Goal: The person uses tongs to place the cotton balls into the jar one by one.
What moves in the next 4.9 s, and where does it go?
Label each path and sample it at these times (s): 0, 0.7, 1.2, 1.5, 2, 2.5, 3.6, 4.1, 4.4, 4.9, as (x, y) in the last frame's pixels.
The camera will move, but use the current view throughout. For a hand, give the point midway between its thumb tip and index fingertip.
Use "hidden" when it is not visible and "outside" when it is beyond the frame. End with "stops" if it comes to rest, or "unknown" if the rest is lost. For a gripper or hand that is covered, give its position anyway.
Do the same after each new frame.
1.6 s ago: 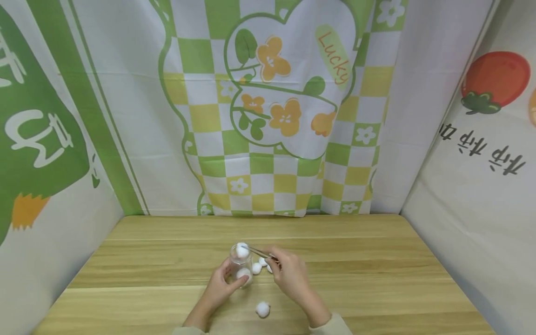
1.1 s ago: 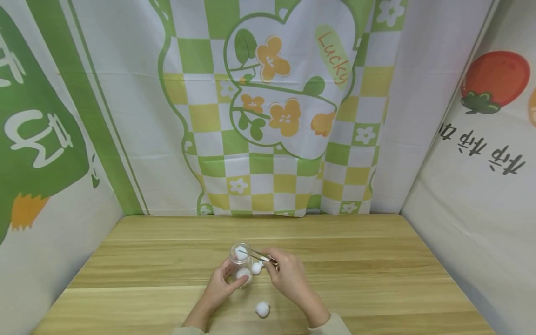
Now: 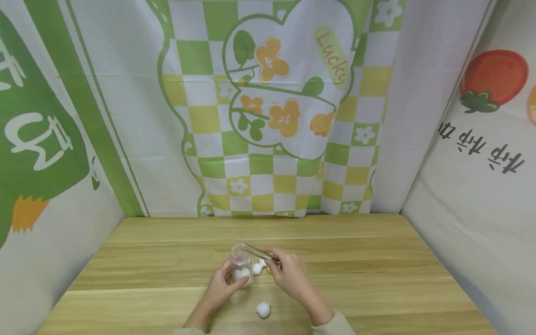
metal tongs: (260, 253) (269, 253) (272, 256) (274, 258) (277, 268) (279, 280) (280, 296) (279, 304) stops
right hand: (257, 254) (265, 254) (270, 256) (272, 259) (274, 268) (275, 277) (277, 293) (276, 302) stops

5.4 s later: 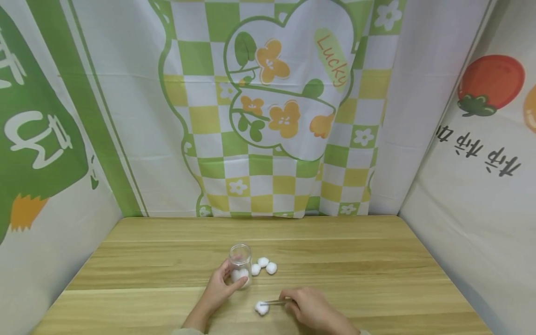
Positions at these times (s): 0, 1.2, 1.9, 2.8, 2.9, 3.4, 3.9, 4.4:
metal tongs: (278, 301) (280, 275) (276, 263) (270, 254) (269, 253) (266, 251) (263, 252) (260, 255)
white cotton ball: (262, 307) (263, 276) (260, 263) (252, 252) (251, 250) (247, 248) (244, 248) (241, 252)
right hand: (275, 300) (278, 274) (274, 265) (269, 255) (268, 254) (265, 253) (261, 254) (256, 256)

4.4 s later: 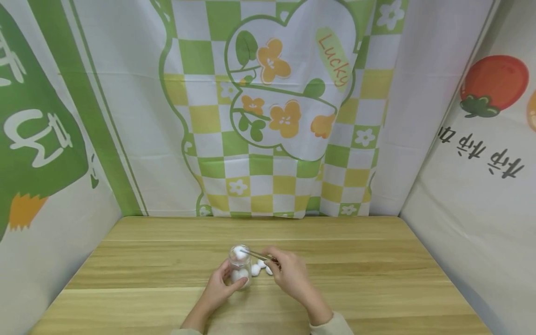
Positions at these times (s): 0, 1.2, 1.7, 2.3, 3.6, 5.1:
metal tongs: (260, 256) (263, 251) (267, 251) (271, 253) (287, 264) (285, 271)
white cotton ball: (240, 252) (244, 270) stops
right hand: (256, 257) (261, 253) (265, 254) (269, 254) (283, 264) (280, 271)

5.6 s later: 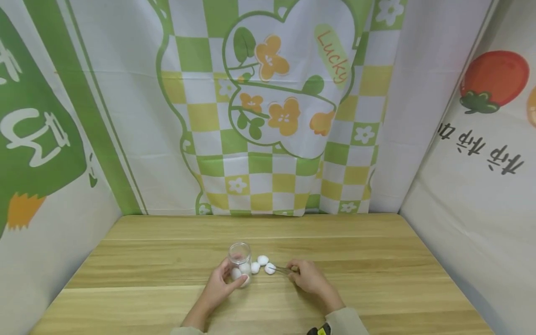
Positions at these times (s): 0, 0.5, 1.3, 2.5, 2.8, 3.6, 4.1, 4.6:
metal tongs: (284, 270) (286, 263) (286, 254) (277, 250) (271, 253) (263, 259) stops
white cotton ball: (270, 268) (272, 261) (272, 251) (261, 246) (253, 249) (245, 255) (244, 256) (244, 271)
right hand: (280, 270) (283, 263) (283, 255) (275, 253) (269, 255) (261, 261) stops

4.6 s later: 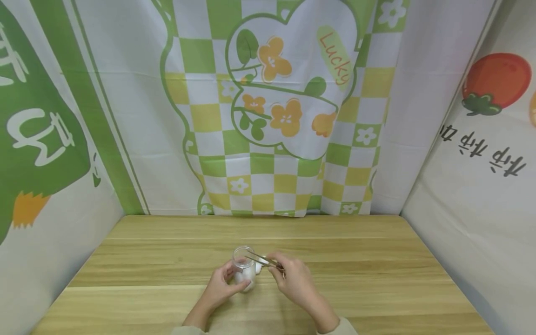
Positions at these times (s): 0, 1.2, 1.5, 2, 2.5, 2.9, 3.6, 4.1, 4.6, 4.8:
metal tongs: (263, 260) (272, 253) (274, 253) (277, 257) (281, 260) (281, 263) (278, 266) (278, 263) (281, 259) (281, 257)
right hand: (260, 262) (268, 254) (270, 254) (272, 258) (277, 262) (277, 264) (274, 266) (274, 265) (277, 262) (278, 261)

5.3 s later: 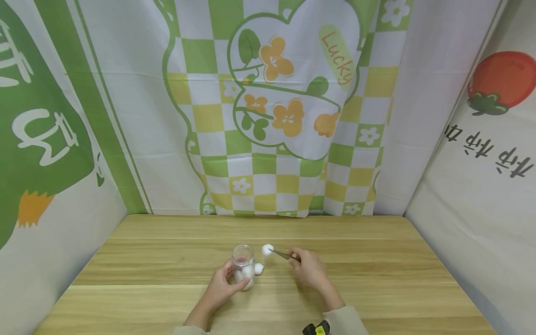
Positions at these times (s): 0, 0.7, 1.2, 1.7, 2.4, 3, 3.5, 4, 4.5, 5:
metal tongs: (283, 255) (283, 249) (278, 248) (274, 250) (264, 256) (264, 255) (272, 251) (273, 252) (273, 255) (273, 260)
white cotton ball: (267, 249) (267, 242) (262, 242) (256, 244) (245, 252) (243, 261) stops
right hand: (281, 257) (282, 251) (278, 251) (274, 253) (264, 259) (265, 258) (270, 254) (272, 255) (271, 258) (271, 261)

